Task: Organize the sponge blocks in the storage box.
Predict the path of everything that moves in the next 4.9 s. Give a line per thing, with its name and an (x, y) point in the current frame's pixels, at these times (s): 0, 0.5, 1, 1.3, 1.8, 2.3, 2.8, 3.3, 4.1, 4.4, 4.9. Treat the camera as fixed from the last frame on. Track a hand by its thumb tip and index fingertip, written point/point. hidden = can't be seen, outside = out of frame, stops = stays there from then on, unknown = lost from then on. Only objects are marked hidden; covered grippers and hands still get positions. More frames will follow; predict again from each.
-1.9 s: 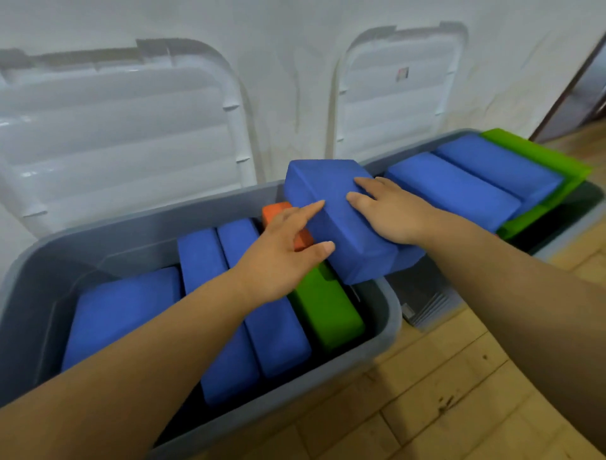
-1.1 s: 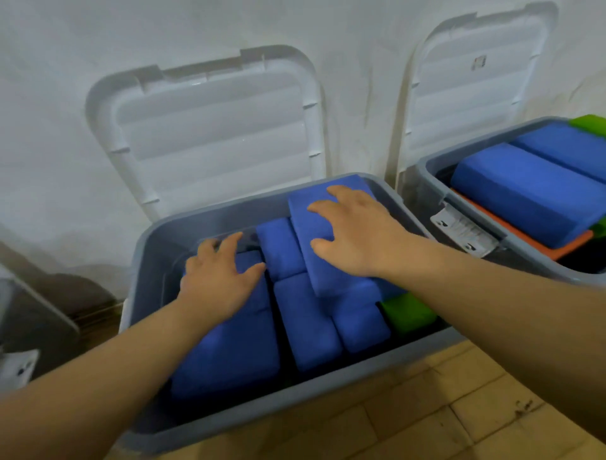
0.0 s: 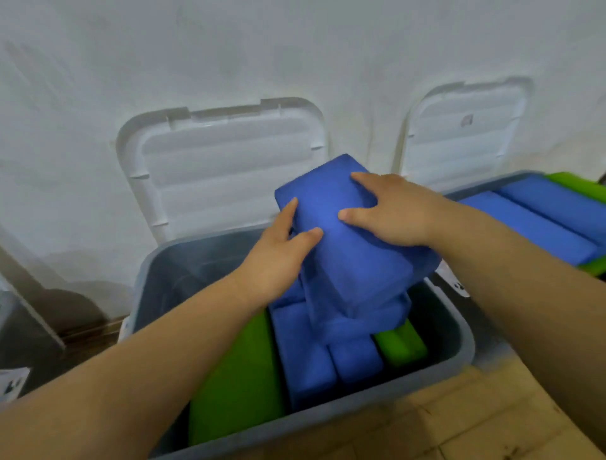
blue sponge block: (352, 228) (368, 236) stops
green sponge block: (237, 379) (237, 379) (237, 379) (226, 369) (200, 301) (231, 175) (107, 279) (51, 276) (24, 284) (27, 285) (51, 274)
green sponge block: hidden hidden hidden hidden (232, 382) (232, 382) (232, 382) (232, 382) (209, 357) (223, 339) (248, 264)
left hand: (324, 231)/(299, 195) (229, 291)/(211, 259) (163, 333)/(160, 299) (161, 328)/(155, 292) (175, 279)/(154, 247) (198, 185)/(151, 148) (90, 289)/(34, 241) (62, 276)/outside (66, 291)/outside (79, 285)/(7, 224) (92, 285)/(43, 209)
right hand: (342, 213)/(353, 174) (261, 250)/(262, 212) (209, 351)/(222, 300) (206, 351)/(205, 293) (206, 257)/(206, 210) (282, 150)/(301, 132) (184, 253)/(211, 238) (197, 358)/(237, 330) (215, 351)/(231, 299) (212, 301)/(222, 273) (232, 240)/(248, 210)

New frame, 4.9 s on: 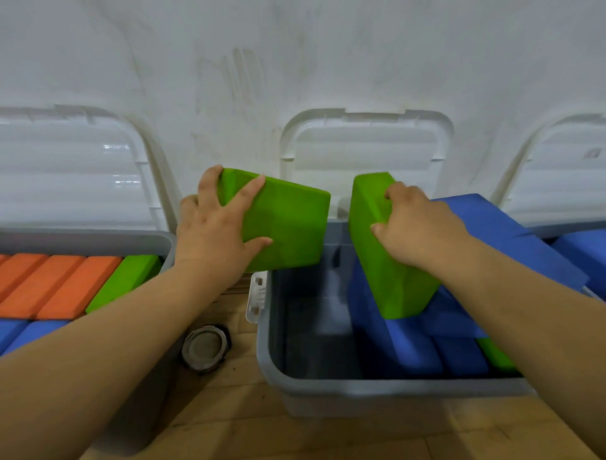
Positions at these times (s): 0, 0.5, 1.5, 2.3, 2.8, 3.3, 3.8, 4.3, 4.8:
blue sponge block: (454, 313) (454, 313) (454, 313) (454, 313) (454, 313) (454, 313) (454, 313) (454, 313) (453, 275)
blue sponge block: (502, 242) (502, 242) (502, 242) (502, 242) (502, 242) (502, 242) (467, 252) (382, 230) (334, 260)
green sponge block: (275, 220) (284, 221) (282, 217) (284, 228) (310, 322) (325, 344) (324, 334) stops
green sponge block: (390, 247) (380, 265) (371, 306) (366, 342) (368, 336) stops
left hand: (269, 238)/(257, 174) (277, 239)/(266, 175) (277, 235)/(257, 165) (284, 217)/(261, 164) (338, 289)/(316, 261) (367, 300)/(345, 274) (458, 277)/(439, 248) (402, 222)/(367, 195) (351, 251)/(333, 214)
right hand: (377, 224)/(389, 203) (372, 303)/(366, 225) (348, 250)/(347, 236) (342, 312)/(352, 274) (377, 282)/(373, 267) (404, 258)/(408, 222) (482, 242)/(506, 219) (413, 247)/(418, 214) (431, 288)/(474, 237)

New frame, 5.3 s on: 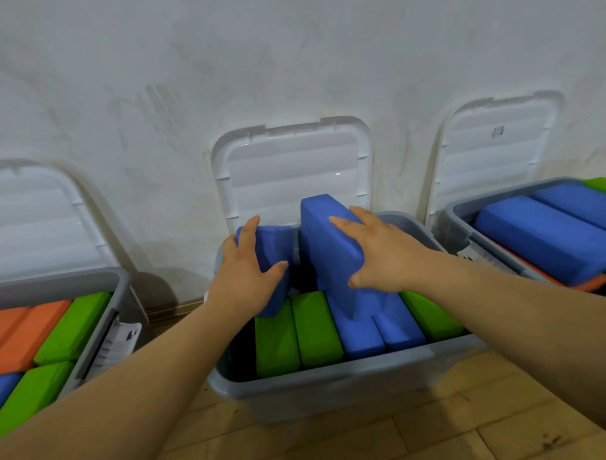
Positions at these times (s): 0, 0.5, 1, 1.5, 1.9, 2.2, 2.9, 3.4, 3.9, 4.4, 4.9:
blue sponge block: (336, 251) (304, 240) (287, 260) (286, 248) (285, 253) (296, 269) stops
blue sponge block: (269, 266) (246, 264) (232, 266) (236, 262) (240, 258) (240, 259) (270, 247) (272, 243) (261, 245) (266, 273) (268, 274)
left hand: (284, 260)/(251, 215) (259, 254)/(223, 222) (249, 253)/(216, 222) (242, 245)/(214, 218) (249, 241)/(222, 215) (246, 239)/(220, 213) (280, 232)/(258, 198) (281, 220)/(268, 189) (283, 234)/(268, 202) (276, 272)/(264, 263) (282, 288)/(267, 266)
right hand: (354, 280)/(331, 215) (304, 218)/(316, 187) (279, 268)/(286, 203) (267, 229)/(272, 199) (264, 228)/(267, 210) (287, 265)/(288, 246) (299, 274)/(301, 255) (300, 274)/(302, 255) stops

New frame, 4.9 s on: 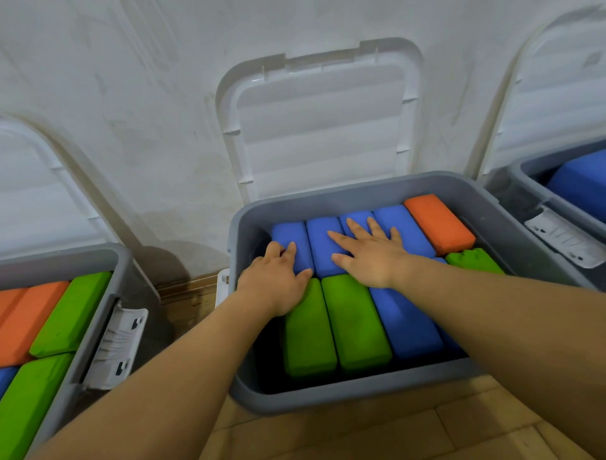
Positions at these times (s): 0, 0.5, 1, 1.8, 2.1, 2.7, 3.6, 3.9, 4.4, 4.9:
left hand: (310, 267)/(290, 240) (427, 243)/(394, 203) outside outside outside outside outside outside outside outside
right hand: (334, 254)/(331, 229) (479, 225)/(480, 191) outside outside outside outside outside outside outside outside

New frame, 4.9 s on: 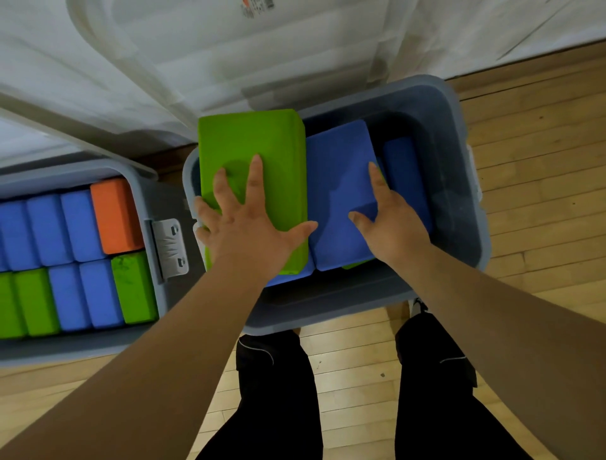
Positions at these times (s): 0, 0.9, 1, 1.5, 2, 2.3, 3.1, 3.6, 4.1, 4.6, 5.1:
green sponge block: (254, 192) (271, 178) (271, 174) (268, 166) (268, 166) (270, 168) (272, 179) (274, 177) (274, 174) (274, 176) (254, 180)
blue sponge block: (339, 194) (349, 191) (349, 191) (349, 191) (349, 191) (349, 191) (349, 191) (349, 191) (349, 191) (352, 191) (363, 180)
blue sponge block: (407, 182) (407, 182) (407, 182) (409, 196) (414, 199) (417, 197) (439, 214) (440, 218) (429, 214) (436, 226) (436, 226)
left hand: (314, 222)/(253, 156) (340, 178)/(317, 121) (339, 174)/(316, 119) (330, 163)/(309, 115) (334, 160)/(310, 111) (334, 163)/(311, 112) (339, 179)/(318, 125) (337, 175)/(316, 124) (336, 175)/(315, 123) (329, 173)/(313, 124) (308, 185)/(292, 126)
right hand: (351, 211)/(374, 158) (402, 158)/(411, 138) (402, 145)/(409, 126) (386, 156)/(390, 142) (393, 169)/(400, 155) (402, 171)/(403, 150) (424, 235)/(444, 196) (434, 231)/(444, 193) (421, 227)/(426, 191) (359, 225)/(385, 181) (375, 200)/(406, 154)

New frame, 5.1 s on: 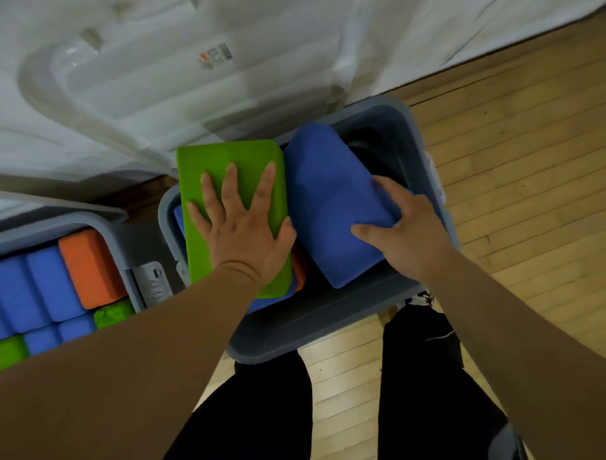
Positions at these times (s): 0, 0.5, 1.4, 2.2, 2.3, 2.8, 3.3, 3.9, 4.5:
green sponge block: (235, 218) (265, 215) (273, 216) stops
blue sponge block: (339, 204) (391, 174) (412, 171) (428, 162) (436, 153) (422, 156) (413, 153) (357, 130) (366, 142)
left hand: (288, 217)/(265, 163) (314, 227)/(297, 175) (317, 226)/(300, 178) (332, 211)/(310, 161) (332, 213)/(308, 161) (327, 218)/(304, 164) (328, 219)/(303, 166) (318, 219)/(293, 166) (313, 217)/(288, 172)
right hand: (354, 224)/(375, 176) (399, 211)/(437, 157) (407, 231)/(444, 168) (443, 180)/(505, 115) (459, 170)/(511, 110) (407, 200)/(465, 135) (414, 172)/(443, 103) (341, 139)/(349, 93) (355, 148)/(365, 110)

